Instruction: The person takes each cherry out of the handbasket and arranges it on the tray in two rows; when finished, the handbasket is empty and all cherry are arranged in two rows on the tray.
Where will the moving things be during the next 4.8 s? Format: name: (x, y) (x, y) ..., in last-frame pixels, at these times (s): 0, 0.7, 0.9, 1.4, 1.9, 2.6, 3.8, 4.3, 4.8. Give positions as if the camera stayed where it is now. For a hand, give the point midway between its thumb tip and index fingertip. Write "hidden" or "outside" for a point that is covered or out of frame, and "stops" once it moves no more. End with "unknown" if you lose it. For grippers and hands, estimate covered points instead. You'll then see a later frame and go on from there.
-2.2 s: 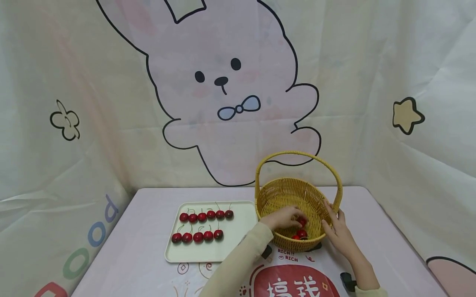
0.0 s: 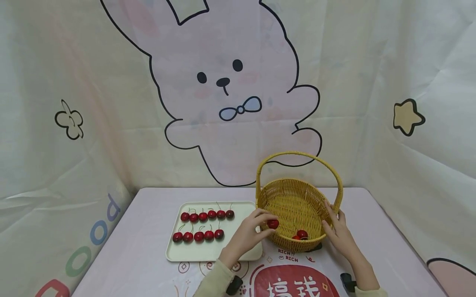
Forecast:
red cherry: (273, 224) (248, 224) (243, 223) (232, 224) (230, 228) (229, 233) stops
left hand: (280, 226) (254, 227) (248, 226) (238, 226) (235, 231) (235, 236) (235, 233) (248, 231) (273, 232)

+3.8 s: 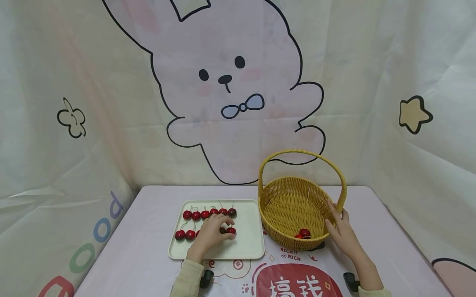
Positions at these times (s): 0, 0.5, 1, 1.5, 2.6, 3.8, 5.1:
left hand: (237, 232) (250, 229) (275, 231) (296, 228) (312, 234) (314, 233) (311, 228)

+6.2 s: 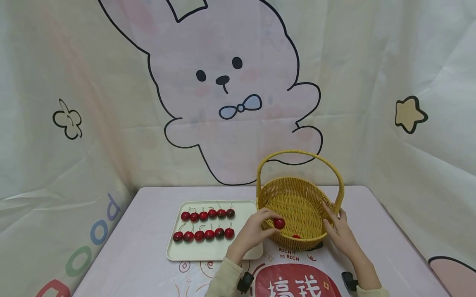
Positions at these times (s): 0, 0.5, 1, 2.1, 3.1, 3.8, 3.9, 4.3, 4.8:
red cherry: (279, 223) (264, 219) (252, 215) (241, 211) stops
left hand: (284, 226) (270, 221) (256, 217) (245, 213) (243, 214) (243, 212) (244, 211) (247, 209) (261, 209)

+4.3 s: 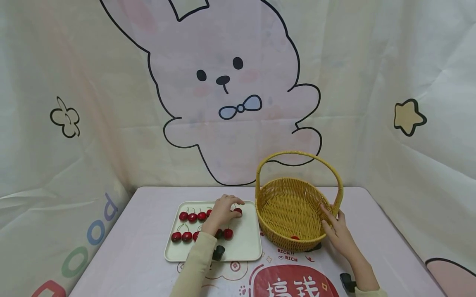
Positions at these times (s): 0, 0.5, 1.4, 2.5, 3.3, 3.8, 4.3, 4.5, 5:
red cherry: (295, 238) (295, 238) (295, 238) (295, 238) (296, 234) (299, 227) (297, 223) (296, 224) (289, 223)
left hand: (246, 210) (260, 209) (293, 227) (300, 239) (302, 239) (305, 231) (303, 227) (302, 227) (294, 227)

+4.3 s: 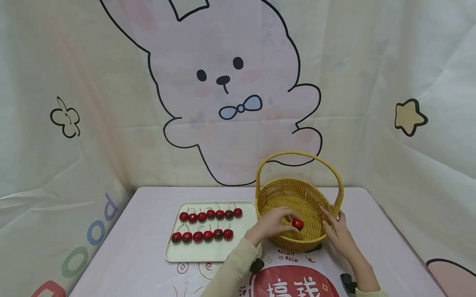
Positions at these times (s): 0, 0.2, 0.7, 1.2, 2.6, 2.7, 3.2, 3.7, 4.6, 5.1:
red cherry: (297, 224) (296, 224) (289, 224) (281, 227) (247, 227) (245, 228) (240, 231) stops
left hand: (304, 227) (303, 227) (295, 227) (286, 230) (251, 230) (249, 230) (245, 234) (243, 236) (244, 233) (238, 219)

